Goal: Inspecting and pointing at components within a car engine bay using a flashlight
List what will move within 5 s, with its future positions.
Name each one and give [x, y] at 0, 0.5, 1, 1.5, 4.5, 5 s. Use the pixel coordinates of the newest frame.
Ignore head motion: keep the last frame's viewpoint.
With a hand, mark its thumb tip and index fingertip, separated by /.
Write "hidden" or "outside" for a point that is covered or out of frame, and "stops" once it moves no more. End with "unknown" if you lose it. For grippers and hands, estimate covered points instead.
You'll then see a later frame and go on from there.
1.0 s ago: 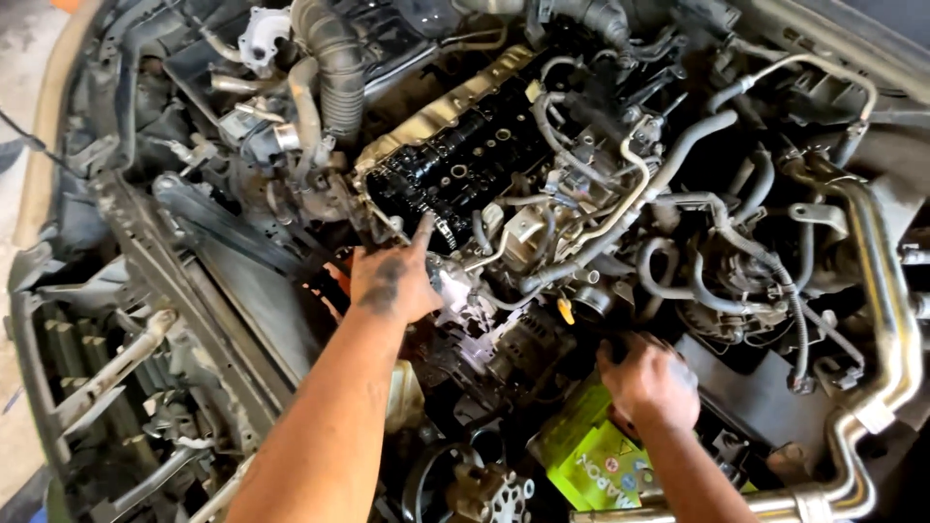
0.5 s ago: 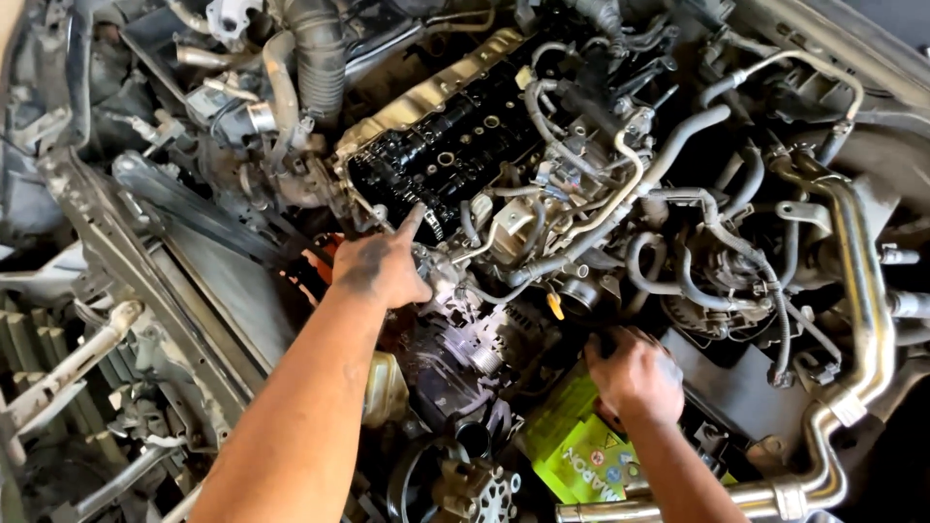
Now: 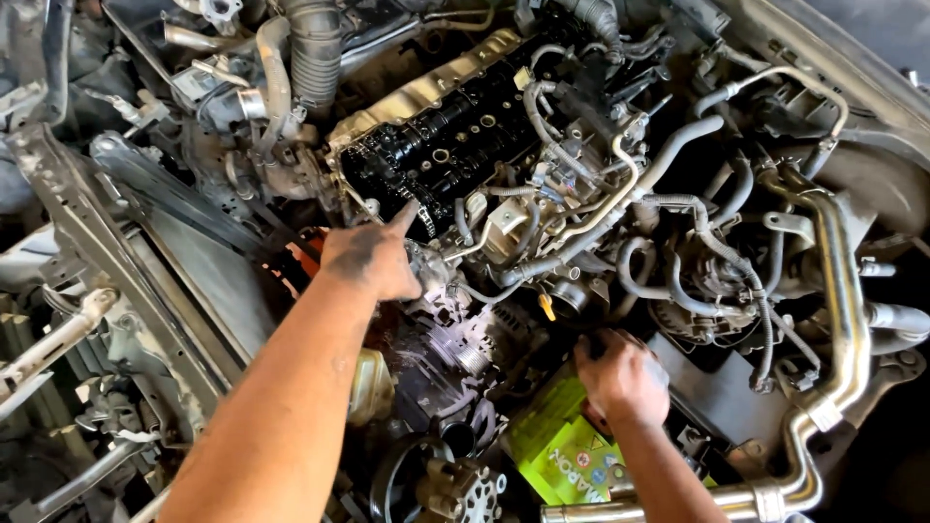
black and orange flashlight: [413, 261] [337, 283] [251, 345] [249, 339] [258, 340] [260, 337]
left hand: [418, 297]/[413, 200] [342, 318]/[327, 254] [269, 371]/[227, 330] [274, 362]/[234, 320] [281, 359]/[248, 320] [280, 363]/[246, 323]

